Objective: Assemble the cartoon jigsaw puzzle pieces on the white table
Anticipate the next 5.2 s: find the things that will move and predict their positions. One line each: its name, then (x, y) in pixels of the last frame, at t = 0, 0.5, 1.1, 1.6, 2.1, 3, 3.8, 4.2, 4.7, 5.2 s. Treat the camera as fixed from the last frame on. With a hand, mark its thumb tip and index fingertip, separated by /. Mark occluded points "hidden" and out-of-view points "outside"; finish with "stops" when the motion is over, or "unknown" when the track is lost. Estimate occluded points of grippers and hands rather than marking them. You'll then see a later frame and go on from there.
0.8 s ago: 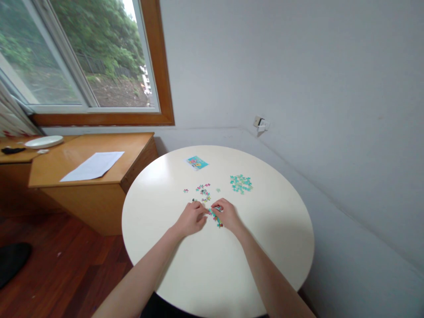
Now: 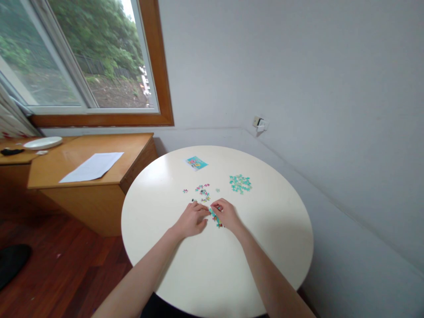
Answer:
left hand: (206, 221)/(212, 216) (206, 221)/(213, 217) (199, 211)/(206, 210) (199, 211)/(205, 211) (200, 211)/(204, 212) (207, 213)/(210, 214) (199, 208)/(204, 210) (201, 211)/(205, 212) (206, 215)/(207, 213) (204, 213)/(206, 213)
right hand: (213, 207)/(211, 208) (214, 208)/(210, 208) (214, 204)/(212, 204) (222, 196)/(221, 197) (221, 196)/(221, 198) (214, 209)/(211, 209) (216, 205)/(213, 206) stops

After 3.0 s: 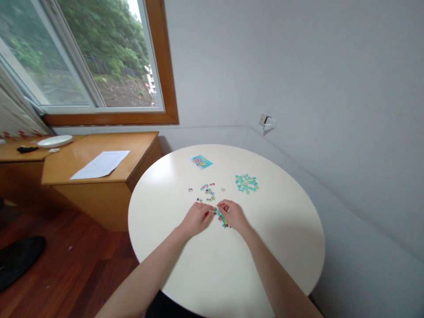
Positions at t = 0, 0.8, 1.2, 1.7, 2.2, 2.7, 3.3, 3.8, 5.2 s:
left hand: (212, 212)/(215, 214) (204, 207)/(209, 209) (206, 211)/(210, 211) (211, 215)/(212, 212) (209, 212)/(211, 213) (210, 216)/(211, 213) (210, 214)/(212, 213) (211, 211)/(212, 214) (210, 196)/(213, 200)
right hand: (220, 208)/(216, 209) (222, 204)/(219, 205) (221, 205)/(218, 207) (221, 205)/(219, 206) (222, 204)/(220, 205) (221, 204)/(219, 204) (221, 205)/(219, 205) (221, 206)/(219, 207) (229, 193)/(229, 192)

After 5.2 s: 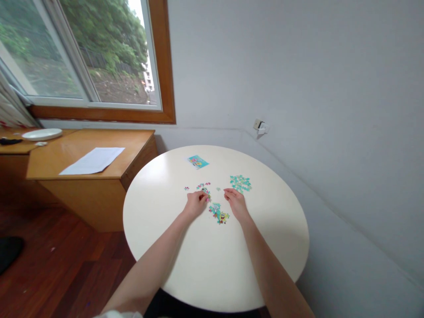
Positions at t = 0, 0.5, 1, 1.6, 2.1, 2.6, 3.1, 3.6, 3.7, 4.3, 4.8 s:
pink puzzle piece: (207, 196) (211, 200) (212, 201) (211, 201) (212, 200) (211, 198) (213, 207) (213, 211) stops
left hand: (206, 195)/(208, 199) (207, 198)/(211, 200) (209, 201)/(212, 202) (211, 202)/(214, 202) (208, 202)/(213, 201) (207, 200)/(211, 199) (212, 206)/(206, 210) (210, 211)/(211, 212) stops
right hand: (224, 191)/(224, 191) (218, 196)/(218, 195) (214, 200)/(212, 201) (213, 201)/(212, 203) (214, 200)/(213, 202) stops

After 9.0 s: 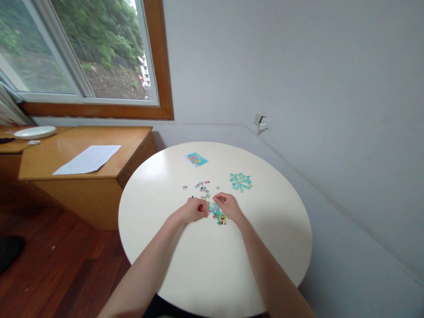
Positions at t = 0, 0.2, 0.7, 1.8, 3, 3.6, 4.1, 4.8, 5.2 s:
left hand: (205, 214)/(204, 216) (205, 214)/(205, 216) (205, 211)/(205, 215) (209, 208)/(209, 212) (197, 196)/(201, 195) (204, 201)/(208, 198) (202, 201)/(204, 199) (203, 199)/(203, 202) (206, 200)/(208, 201)

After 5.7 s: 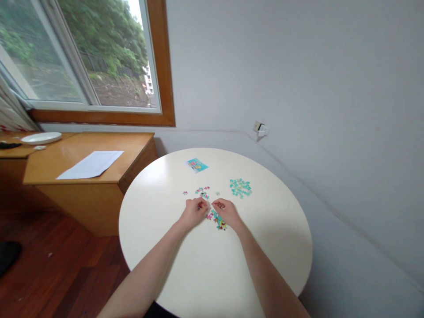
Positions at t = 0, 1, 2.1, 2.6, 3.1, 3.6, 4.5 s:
yellow-green puzzle piece: (208, 204) hidden (204, 197) (206, 201) (210, 204) (211, 206) (216, 216)
left hand: (205, 207)/(207, 210) (217, 216)/(219, 219) (207, 199)/(207, 201) (210, 202)/(209, 200) (213, 204)/(210, 202) (214, 208)/(212, 206) (217, 222)/(220, 217)
right hand: (214, 205)/(211, 206) (220, 196)/(220, 198) (226, 194)/(225, 195) (219, 198)/(219, 199) (214, 204)/(213, 206) (213, 205)/(212, 206) (222, 195)/(223, 196)

